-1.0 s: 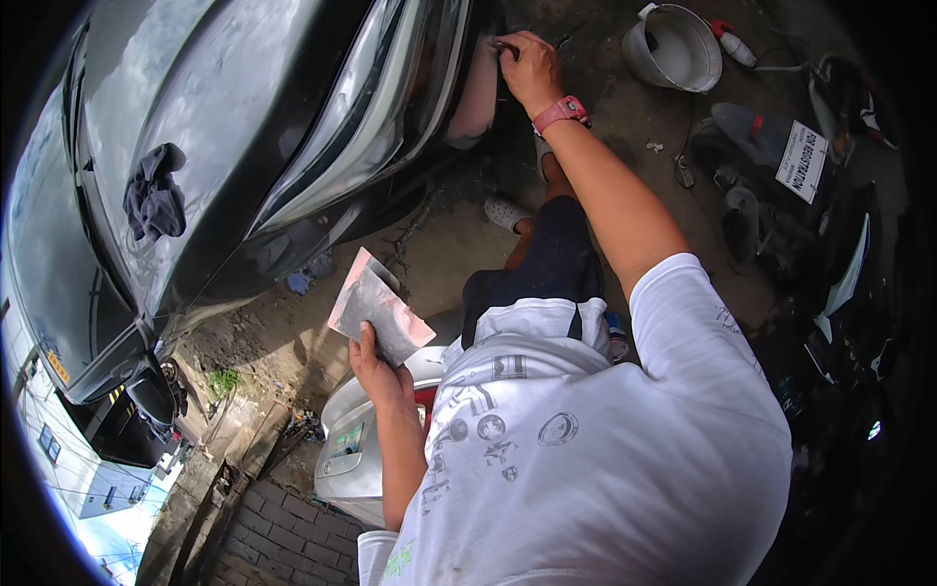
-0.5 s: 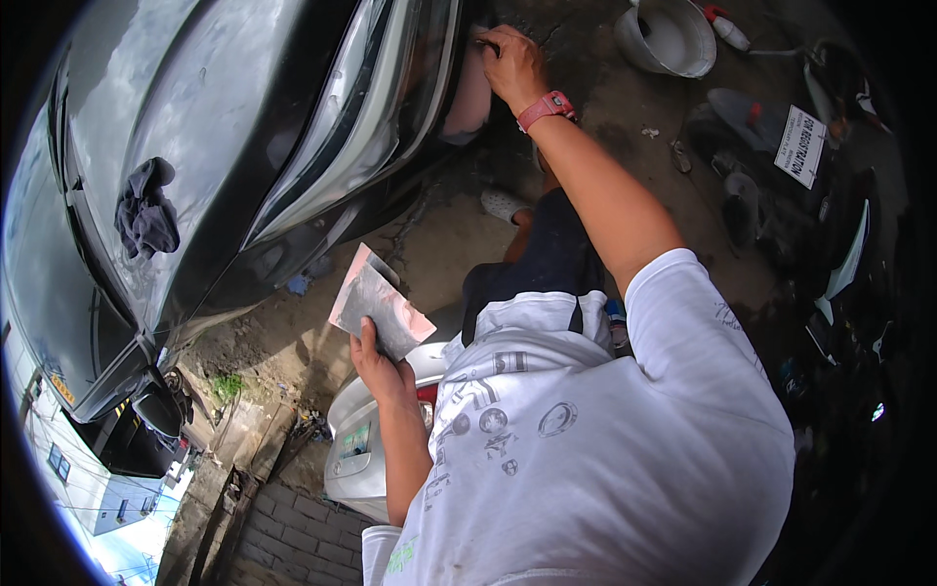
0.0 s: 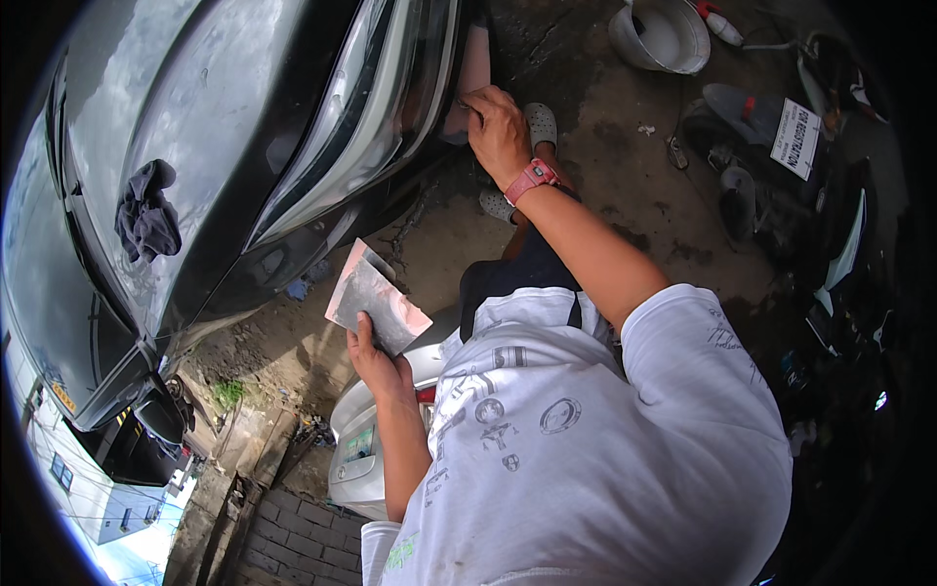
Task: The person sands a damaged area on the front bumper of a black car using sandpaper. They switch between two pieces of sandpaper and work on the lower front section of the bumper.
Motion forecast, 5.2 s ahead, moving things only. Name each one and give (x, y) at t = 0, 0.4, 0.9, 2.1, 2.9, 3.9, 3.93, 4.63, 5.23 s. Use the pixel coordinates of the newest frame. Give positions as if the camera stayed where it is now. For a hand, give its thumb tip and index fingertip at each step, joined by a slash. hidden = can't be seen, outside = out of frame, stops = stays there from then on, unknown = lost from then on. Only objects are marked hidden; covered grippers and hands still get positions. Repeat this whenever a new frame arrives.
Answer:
small piece of sandpaper: (467, 105) (446, 145) (494, 25) (476, 118) (501, 111) hidden hidden hidden hidden
gray sheet with pink corner patch: (381, 308) (378, 310) (382, 319) (380, 316) (379, 312) (473, 280) (478, 279) (505, 350) (538, 388)
gray sheet with pink edge: (360, 270) (357, 272) (361, 281) (360, 278) (361, 270) (451, 235) (459, 231) (545, 257) (609, 340)
left hand: (358, 313)/(358, 298) (355, 316)/(356, 301) (360, 325)/(358, 310) (359, 321)/(357, 306) (358, 317)/(359, 302) (448, 284)/(451, 272) (455, 281)/(459, 269) (487, 366)/(484, 338) (522, 407)/(510, 385)
right hand: (476, 110)/(464, 97) (458, 152)/(446, 138) (505, 29)/(492, 20) (491, 126)/(475, 111) (509, 118)/(502, 105) (618, 31)/(616, 30) (614, 35)/(611, 34) (569, 244)/(559, 221) (634, 337)/(598, 346)

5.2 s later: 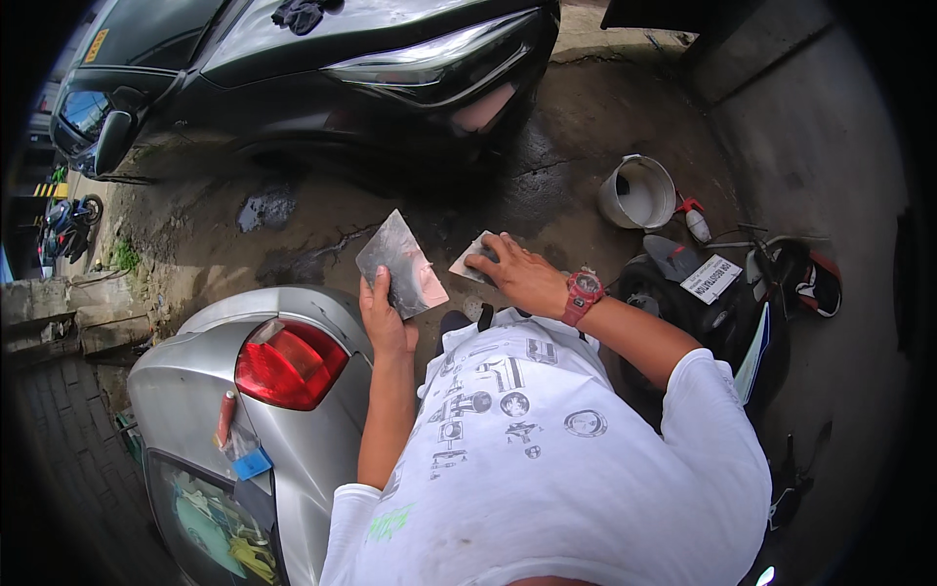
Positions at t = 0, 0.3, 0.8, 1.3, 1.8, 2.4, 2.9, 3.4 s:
gray sheet with pink corner patch: (401, 265) (468, 210) (607, 210) (624, 174) (657, 176) (599, 181) (607, 169) (611, 142)
gray sheet with pink edge: (477, 258) (556, 210) (661, 194) (630, 170) (655, 141) (661, 120) (689, 153) (689, 175)
left hand: (380, 266)/(383, 250) (445, 208)/(447, 197) (592, 184)/(593, 175) (641, 193)/(607, 159) (659, 200)/(650, 150) (619, 192)/(589, 177) (613, 173)/(605, 162) (647, 175)/(620, 148)
right hand: (498, 277)/(467, 250) (559, 230)/(540, 198) (666, 185)/(649, 160) (639, 163)/(625, 151) (664, 141)/(647, 110) (671, 111)/(668, 85) (702, 151)/(685, 117) (688, 189)/(694, 187)

